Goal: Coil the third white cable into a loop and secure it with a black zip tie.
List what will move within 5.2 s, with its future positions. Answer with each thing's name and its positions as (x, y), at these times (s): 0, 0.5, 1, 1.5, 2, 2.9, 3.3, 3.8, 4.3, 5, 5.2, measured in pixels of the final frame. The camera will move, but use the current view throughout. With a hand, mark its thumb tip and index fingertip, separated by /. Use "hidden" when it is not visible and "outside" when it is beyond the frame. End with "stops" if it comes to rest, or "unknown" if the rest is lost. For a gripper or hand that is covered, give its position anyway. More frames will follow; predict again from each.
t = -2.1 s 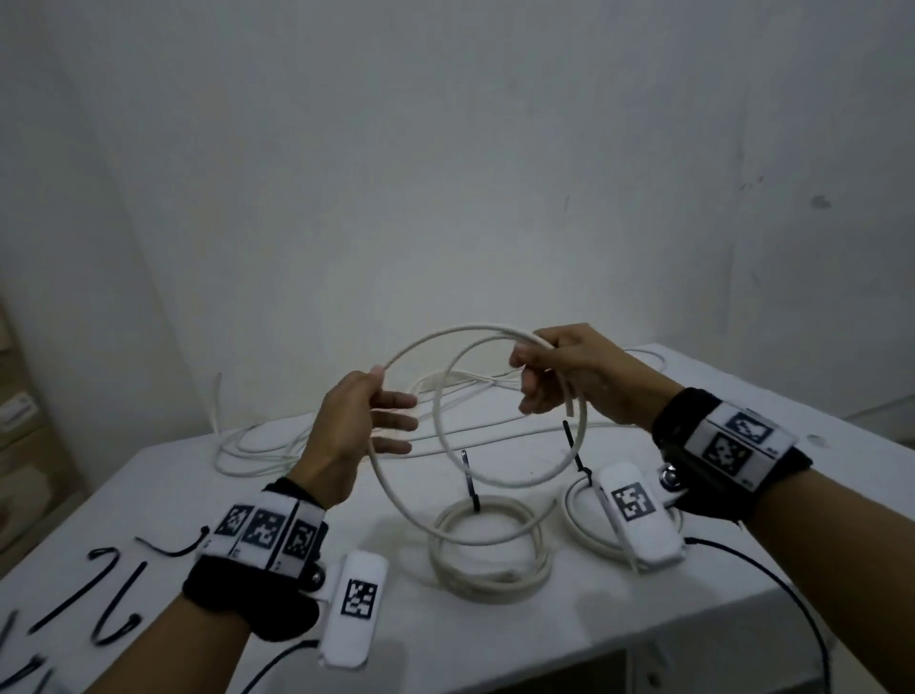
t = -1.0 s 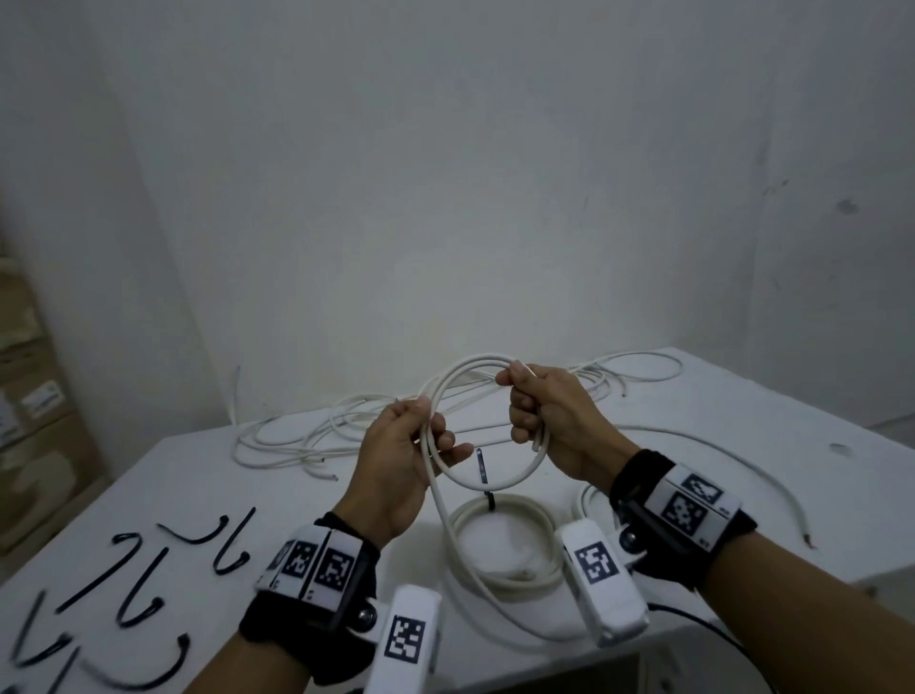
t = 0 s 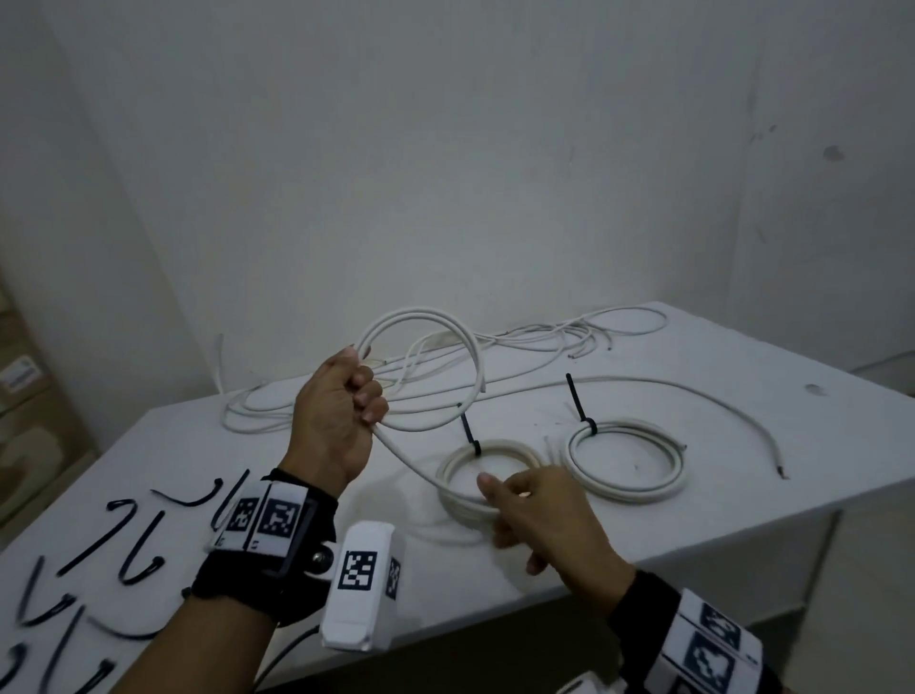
white cable (third): (420, 375) (462, 391) (463, 408) (465, 422) (470, 431) (483, 442) (464, 462) (413, 477) (397, 461) (292, 514) (225, 523)
left hand: (353, 353)/(355, 356) (394, 364)/(383, 379) (404, 369)/(397, 380) (405, 374)/(401, 347) (417, 375)/(431, 392) (441, 468)/(453, 432) (448, 419)/(455, 413) (379, 411)/(391, 422) (339, 407)/(357, 423) (262, 428)/(265, 451) (194, 443)/(182, 471)
right hand: (480, 470)/(486, 509) (539, 391)/(556, 362) (523, 409)/(515, 382) (516, 404)/(504, 404) (494, 369)/(495, 388) (517, 367)/(507, 390) (496, 388)/(488, 411) (454, 419)/(432, 445) (435, 401)/(417, 412) (327, 451)/(306, 452) (294, 446)/(285, 463)

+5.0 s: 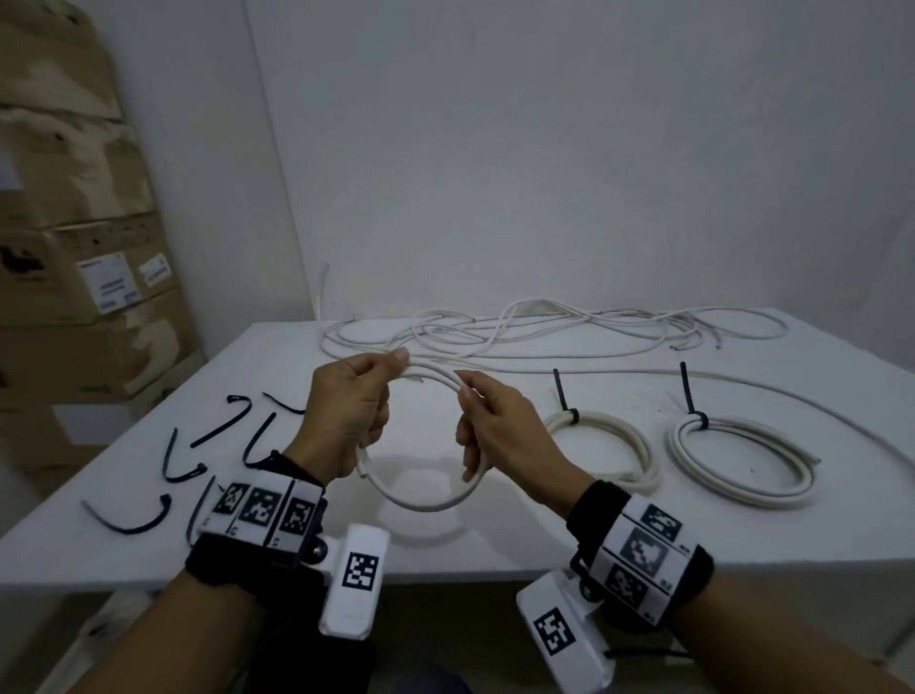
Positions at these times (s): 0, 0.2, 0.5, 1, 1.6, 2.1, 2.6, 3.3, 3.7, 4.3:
white cable (third): (422, 435) (363, 429) (293, 433) (283, 440) (435, 428) (547, 424) (552, 457) (550, 451) (551, 446) (558, 440)
black zip tie: (334, 416) (334, 416) (334, 416) (345, 432) (460, 406) (543, 420) (566, 378) (578, 383) (573, 391) (577, 407)
left hand: (405, 349)/(405, 372) (343, 351)/(335, 373) (271, 352)/(261, 375) (268, 364)/(258, 385) (425, 349)/(416, 369) (539, 342)/(528, 365) (545, 363)/(539, 365) (552, 377)/(566, 368) (557, 381)/(565, 369) (554, 389)/(563, 380)
right hand: (462, 384)/(439, 380) (431, 372)/(415, 387) (381, 415)/(372, 415) (361, 434)/(368, 440) (484, 443)/(479, 443) (559, 423)/(556, 433) (588, 379)/(581, 389) (605, 362)/(605, 359) (607, 372)/(607, 371) (601, 399)/(611, 399)

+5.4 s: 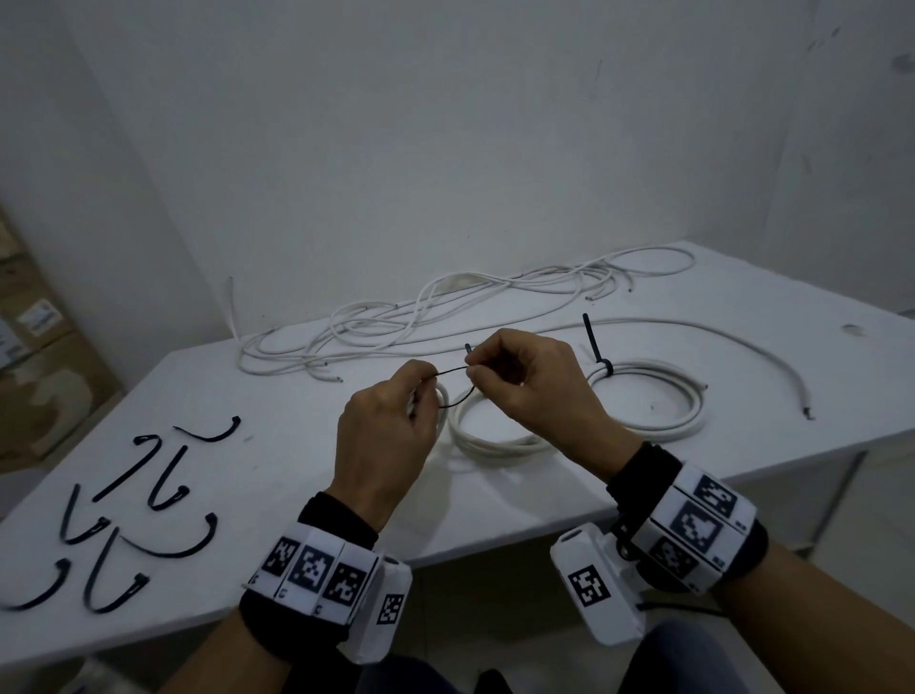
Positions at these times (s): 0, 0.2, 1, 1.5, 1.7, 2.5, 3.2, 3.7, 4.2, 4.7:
black zip tie: (455, 391) (454, 390) (459, 389) (459, 393) (464, 394) (463, 398) (467, 407) (477, 402) stops
left hand: (429, 380)/(434, 372) (430, 376)/(434, 366) (434, 382)/(436, 382) (429, 395)/(429, 392) (434, 392)/(433, 390) (433, 397)/(437, 384) (455, 403)/(454, 395) (446, 400)/(447, 393) (453, 399)/(453, 393) (455, 393)/(450, 398)
right hand: (470, 369)/(469, 367) (469, 373)/(466, 369) (484, 371)/(491, 359) (482, 380)/(489, 368) (485, 382)/(493, 370) (486, 390)/(493, 379) (481, 400)/(491, 387) (509, 397)/(518, 385) (506, 396)/(513, 384) (512, 393)/(525, 383)

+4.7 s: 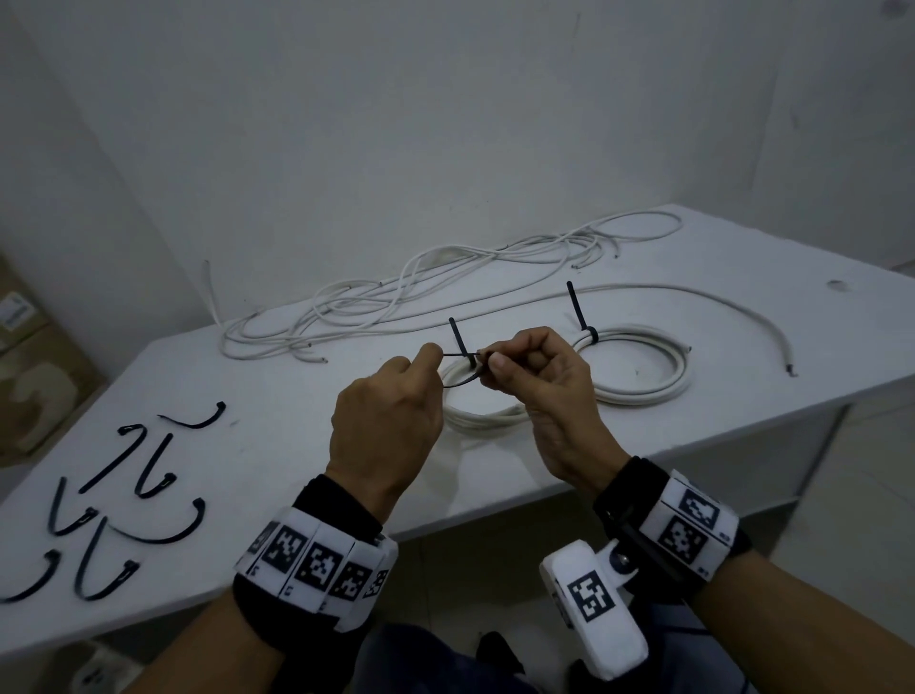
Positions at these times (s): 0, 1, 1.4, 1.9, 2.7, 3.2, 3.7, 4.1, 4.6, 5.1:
black zip tie: (460, 372) (462, 378) (462, 379) (464, 381) (390, 373) (393, 376) (418, 380) (424, 375) stops
left hand: (433, 366)/(430, 372) (433, 372)/(434, 368) (436, 373)/(434, 369) (438, 380)/(437, 380) (388, 345)/(391, 349) (382, 360)/(385, 352) (391, 371)/(400, 351) (398, 371)/(408, 347) stops
right hand: (492, 363)/(505, 352) (490, 367)/(502, 351) (493, 365)/(501, 349) (486, 360)/(494, 349) (423, 414)/(406, 396) (438, 363)/(428, 366) (435, 349)/(425, 365) (435, 354)/(424, 363) (434, 361)/(422, 369) (439, 361)/(427, 370)

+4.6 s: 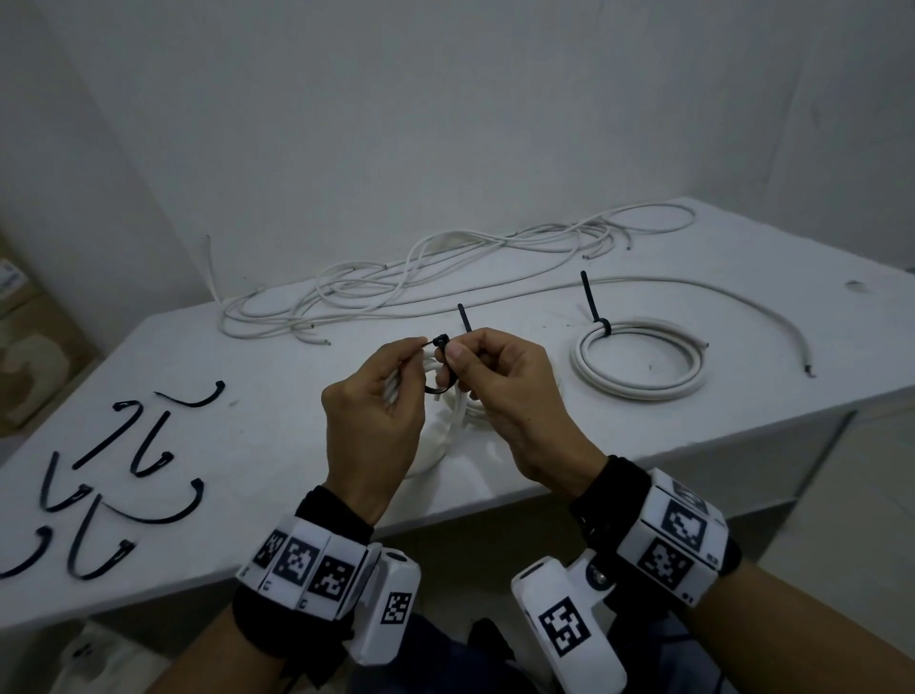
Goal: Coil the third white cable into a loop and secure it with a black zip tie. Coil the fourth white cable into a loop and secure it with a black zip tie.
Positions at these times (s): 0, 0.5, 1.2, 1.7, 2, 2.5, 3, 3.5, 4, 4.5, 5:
white cable (third): (436, 422) (436, 422) (440, 422) (435, 419) (429, 425) (438, 417) (444, 410) (486, 386) (468, 379) (497, 362) (503, 373)
black zip tie: (439, 366) (440, 366) (443, 367) (436, 368) (425, 372) (420, 305) (429, 278) (471, 273) (439, 280) (481, 282) (483, 307)
left hand: (416, 356)/(422, 337) (414, 357)/(423, 337) (420, 357)/(424, 338) (416, 351)/(422, 324) (415, 344)/(425, 330) (400, 314)/(415, 322) (415, 300)/(429, 323) (416, 342)/(462, 346) (415, 359)/(434, 365) (453, 346)/(449, 365) (464, 348)/(439, 374)
right hand: (450, 347)/(438, 355) (455, 347)/(442, 355) (455, 348)/(443, 358) (435, 336)/(433, 335) (426, 327)/(425, 331) (399, 307)/(400, 312) (417, 274)/(428, 299) (504, 317)/(487, 312) (508, 352)/(503, 344) (545, 338)/(542, 336) (525, 357)/(543, 340)

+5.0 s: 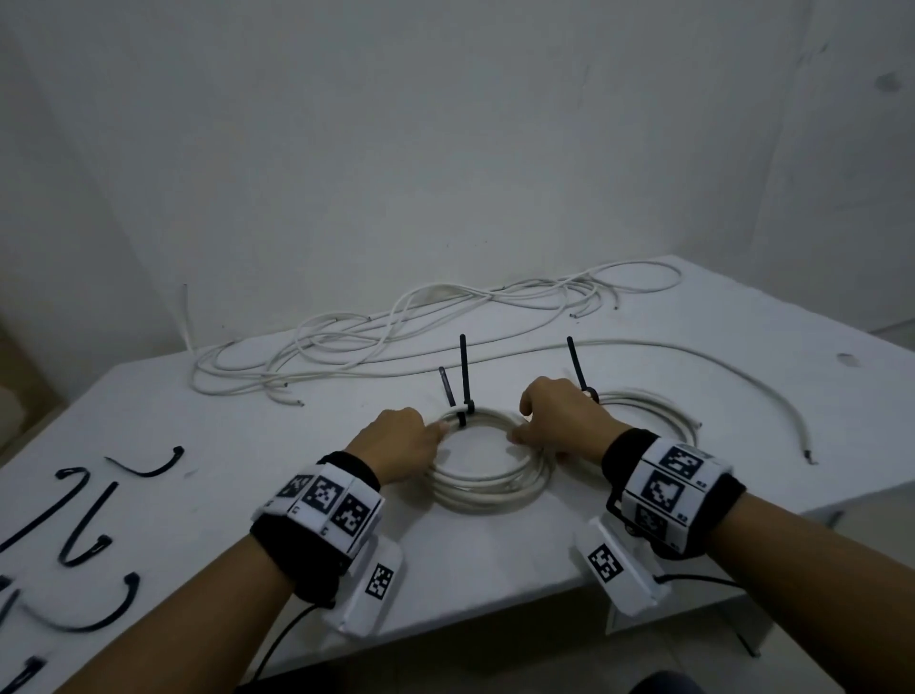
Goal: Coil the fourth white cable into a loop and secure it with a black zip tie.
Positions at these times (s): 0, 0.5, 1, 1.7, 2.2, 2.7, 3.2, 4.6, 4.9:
white cable (fourth): (593, 341) (593, 341) (482, 361) (463, 260) (481, 158) (499, 116) (440, 322) (426, 359) (436, 368)
left hand: (443, 421)/(414, 451) (432, 380)/(409, 368) (405, 367)/(404, 352) (380, 274)/(378, 287) (299, 158)/(303, 150) (410, 255)/(442, 270) (358, 266)/(359, 278) (382, 266)/(393, 279) (351, 262)/(368, 271)
right hand: (508, 433)/(527, 412) (522, 364)/(534, 368) (521, 342)/(525, 334) (525, 264)/(541, 265) (657, 226)/(678, 261) (641, 239)/(657, 218) (482, 317)/(533, 252) (479, 216)/(518, 85) (442, 248)/(454, 273)

